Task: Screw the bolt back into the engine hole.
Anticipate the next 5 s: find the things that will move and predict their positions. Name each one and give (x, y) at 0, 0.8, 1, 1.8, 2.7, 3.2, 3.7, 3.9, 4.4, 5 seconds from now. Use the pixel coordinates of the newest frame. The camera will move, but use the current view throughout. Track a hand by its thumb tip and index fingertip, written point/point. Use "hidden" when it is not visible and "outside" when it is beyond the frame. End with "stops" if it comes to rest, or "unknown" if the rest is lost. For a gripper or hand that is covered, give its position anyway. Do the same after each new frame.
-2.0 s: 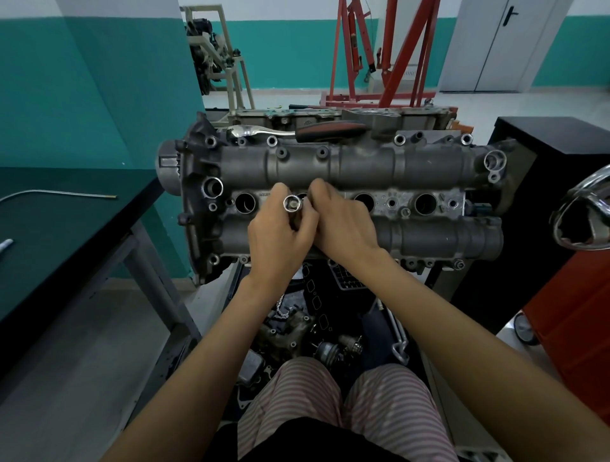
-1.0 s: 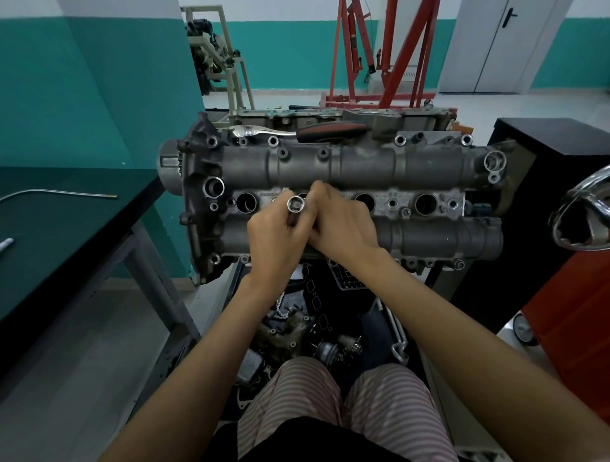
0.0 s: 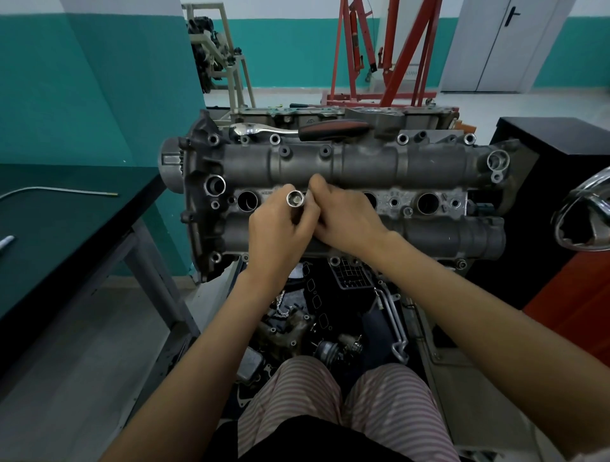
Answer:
right hand: (300, 208)/(311, 195) (300, 205)/(315, 210) (303, 206)/(315, 208) (301, 206)/(316, 206) (296, 209)/(315, 205) (301, 205)/(318, 206) (307, 206)/(321, 207) (301, 206)/(316, 194) (298, 207)/(314, 199) (302, 207)/(315, 207)

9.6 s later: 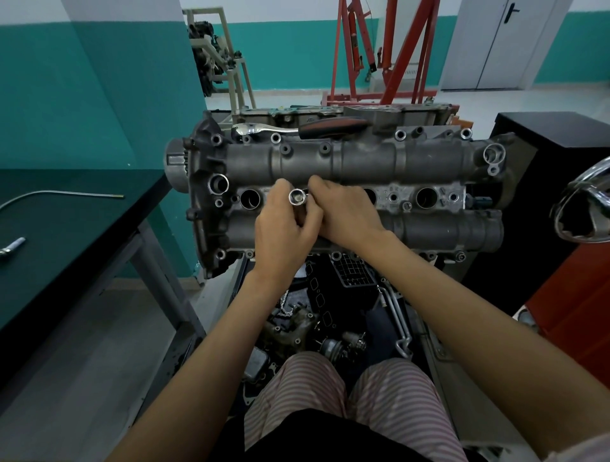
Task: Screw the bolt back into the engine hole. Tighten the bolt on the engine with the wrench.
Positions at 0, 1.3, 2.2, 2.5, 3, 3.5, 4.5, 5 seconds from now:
long chrome socket wrench extension: (297, 199) (302, 198) (304, 198) (306, 192) (317, 198) (343, 237) (295, 274) (59, 290)
spark plug with white ceramic: hidden hidden hidden hidden hidden hidden (205, 151) (23, 200)
left hand: (309, 196)/(297, 208) (315, 192)/(299, 212) (330, 191)/(295, 205) (317, 177)/(293, 198) (318, 174)/(297, 208) (355, 249)/(331, 238) (188, 119)/(211, 126) (24, 205)/(26, 213)
right hand: (303, 203)/(314, 193) (304, 203)/(315, 195) (323, 195)/(322, 192) (345, 193)/(332, 203) (304, 183)/(298, 188) (306, 198)/(310, 189) (240, 161)/(251, 202) (29, 208)/(7, 210)

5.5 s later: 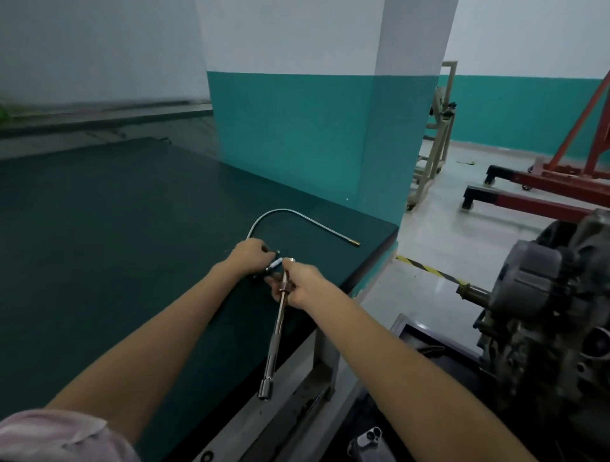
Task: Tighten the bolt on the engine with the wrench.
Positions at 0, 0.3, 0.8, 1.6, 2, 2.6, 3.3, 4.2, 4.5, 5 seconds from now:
long chrome socket wrench extension: (277, 329) (268, 323) (324, 365) outside hidden outside outside outside outside outside
spark plug with white ceramic: (310, 270) (292, 275) (262, 283) hidden hidden hidden hidden hidden hidden hidden
left hand: (274, 254)/(268, 262) (279, 255)/(270, 250) (331, 247)/(324, 257) outside unknown
right hand: (278, 263)/(275, 268) (276, 255)/(273, 261) (339, 247)/(319, 260) outside outside outside outside outside outside outside

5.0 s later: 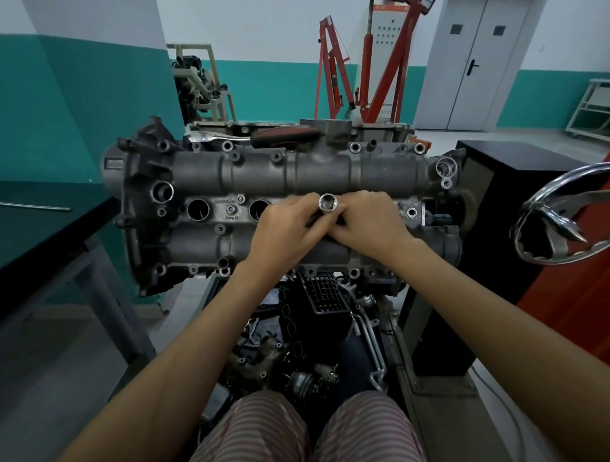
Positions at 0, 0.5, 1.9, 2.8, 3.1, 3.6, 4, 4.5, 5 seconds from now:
long chrome socket wrench extension: (327, 204) (327, 194) (324, 206) (350, 203) (391, 178) (430, 154) (428, 158) (337, 209) (336, 207)
left hand: (334, 201)/(319, 215) (335, 196)/(320, 202) (339, 205)/(315, 212) (299, 187)/(288, 212) (277, 180)/(274, 206) (272, 180)/(276, 204) (274, 181)/(278, 205) (275, 181)/(277, 205) (330, 212)/(335, 201)
right hand: (317, 211)/(329, 211) (317, 202)/(325, 199) (316, 214)/(338, 220) (320, 200)/(340, 216) (338, 182)/(355, 214) (369, 161)/(373, 205) (366, 163)/(372, 209) (322, 218)/(339, 221) (315, 210)/(332, 214)

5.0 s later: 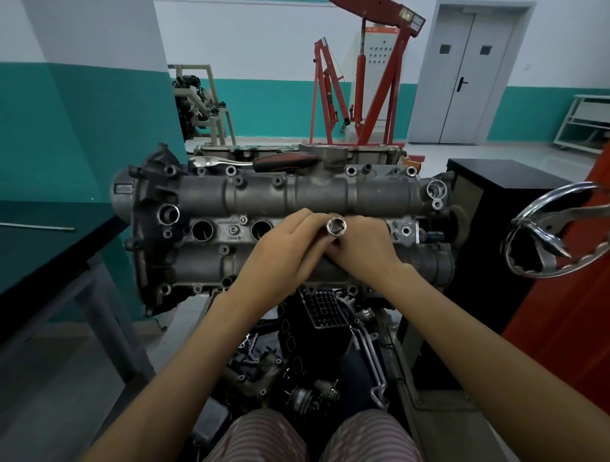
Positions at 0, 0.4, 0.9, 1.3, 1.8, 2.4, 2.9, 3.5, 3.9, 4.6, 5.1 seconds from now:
long chrome socket wrench extension: (335, 228) (324, 226) (321, 224) (324, 222) (326, 226) (328, 226) (327, 225) (324, 220) (329, 224) stops
left hand: (329, 233)/(333, 222) (331, 231)/(314, 230) (332, 226)/(314, 224) (330, 225)/(321, 223) (335, 218)/(318, 224) (333, 223)/(316, 230) (333, 225)/(318, 230) (331, 217)/(313, 233) (334, 226)/(317, 227) (340, 222)/(312, 233) (336, 222)/(311, 240)
right hand: (315, 231)/(331, 233) (314, 228)/(330, 232) (309, 231)/(334, 230) (314, 233)/(334, 229) (312, 235)/(327, 225) (315, 232)/(323, 215) (318, 235)/(327, 224) (311, 234)/(331, 228) (319, 235)/(333, 233) (311, 232)/(327, 231) (316, 233)/(336, 240)

